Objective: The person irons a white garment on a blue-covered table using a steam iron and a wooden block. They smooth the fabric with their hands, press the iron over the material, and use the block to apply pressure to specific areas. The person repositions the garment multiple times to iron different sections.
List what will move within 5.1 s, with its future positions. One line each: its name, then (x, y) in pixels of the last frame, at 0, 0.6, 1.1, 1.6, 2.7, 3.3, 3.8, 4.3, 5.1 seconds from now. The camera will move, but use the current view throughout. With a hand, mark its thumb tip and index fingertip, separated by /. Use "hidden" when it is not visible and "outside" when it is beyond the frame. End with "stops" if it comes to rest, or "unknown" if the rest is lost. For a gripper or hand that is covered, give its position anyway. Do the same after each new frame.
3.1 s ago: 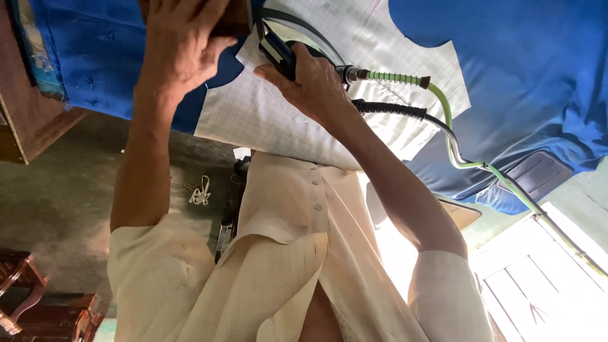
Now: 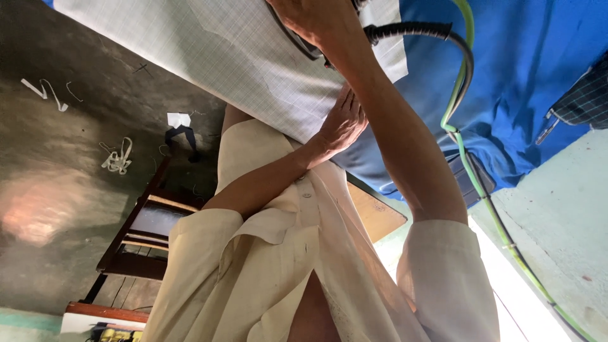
steam iron: hidden (297, 5) (308, 22) (293, 12) (291, 24) (322, 51) (310, 19) (304, 3) (316, 39)
left hand: (368, 112)/(369, 94) (374, 118)/(370, 89) (370, 111)/(371, 93) (373, 120)/(369, 95) (366, 114)/(372, 104) (358, 145)/(362, 139) outside unknown

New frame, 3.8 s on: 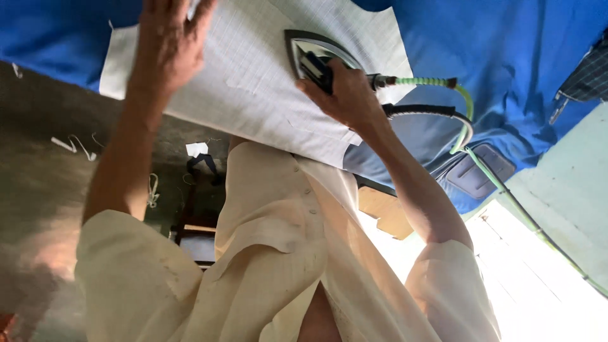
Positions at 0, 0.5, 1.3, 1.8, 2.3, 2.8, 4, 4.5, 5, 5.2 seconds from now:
steam iron: (325, 66) (319, 56) (331, 79) (332, 87) (334, 94) (339, 98) (361, 99) (385, 116) (371, 114) (384, 123)
dark wooden block: hidden hidden hidden hidden hidden hidden hidden (281, 45) (298, 52) (314, 65)
right hand: (300, 84)/(326, 80) (291, 75)/(317, 76) (306, 95)/(321, 77) unknown

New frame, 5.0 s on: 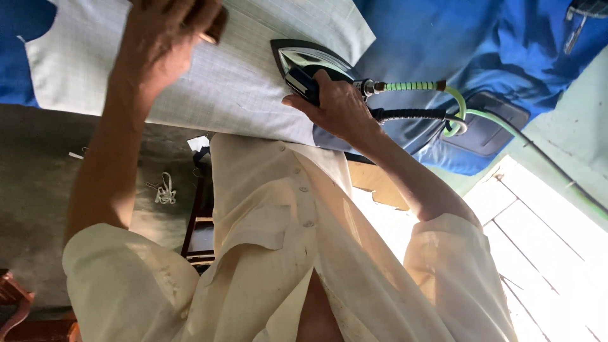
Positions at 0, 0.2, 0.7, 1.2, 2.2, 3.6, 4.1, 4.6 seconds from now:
steam iron: (313, 76) (330, 84) (359, 101) (373, 105) (405, 111) outside outside outside
dark wooden block: (195, 17) (222, 29) (288, 55) (319, 62) (337, 73) outside outside (291, 62)
white checked garment: (204, 71) (204, 71) (204, 71) (204, 71) (204, 71) (155, 19) (172, 29) (172, 29)
left hand: (202, 24)/outside (238, 47)/(258, 26) (289, 70)/(313, 55) (308, 77)/(331, 64) (342, 93)/(361, 79) outside (136, 17)/outside (339, 96)/(348, 81)
right hand: (288, 102)/(319, 92) (308, 103)/(331, 96) (337, 119)/(357, 110) (354, 122)/(370, 116) (413, 97)/(412, 114) outside outside outside

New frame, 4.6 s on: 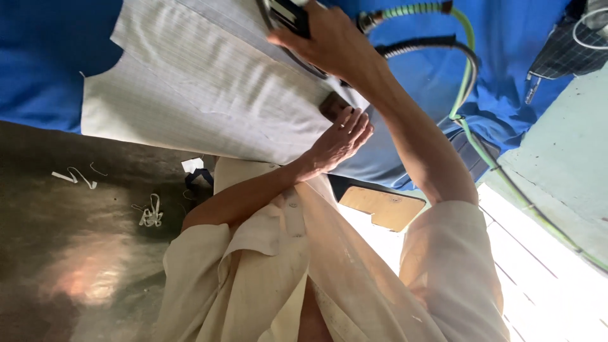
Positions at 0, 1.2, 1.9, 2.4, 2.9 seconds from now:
steam iron: (300, 27) (323, 45) (375, 82) outside outside
dark wooden block: (338, 110) (354, 146) (277, 137) (159, 99) (106, 47)
left hand: (360, 134)/(370, 123) (328, 143)/(351, 134) (281, 134)/(286, 111) (223, 115)/(221, 93) (190, 95)/(182, 67)
right hand: (272, 36)/(294, 30) (290, 53)/(330, 54) (354, 106)/(376, 87) (184, 11)/outside outside

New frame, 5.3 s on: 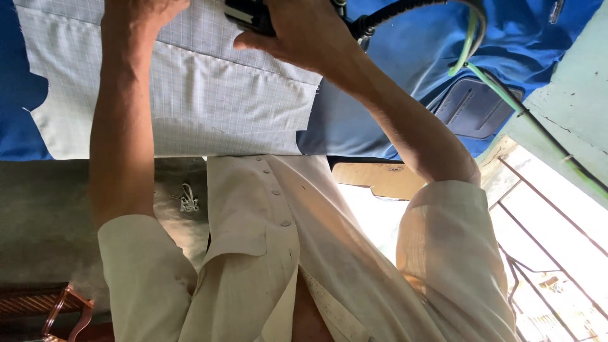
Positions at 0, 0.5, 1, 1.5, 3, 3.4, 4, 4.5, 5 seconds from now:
steam iron: hidden (407, 46) (403, 112) (403, 112) (403, 112) (403, 112) (281, 113) (138, 101) (72, 48)
white checked garment: (181, 76) (181, 76) (181, 76) (188, 73) (194, 64) (185, 72) (185, 72) (185, 72) (177, 70)

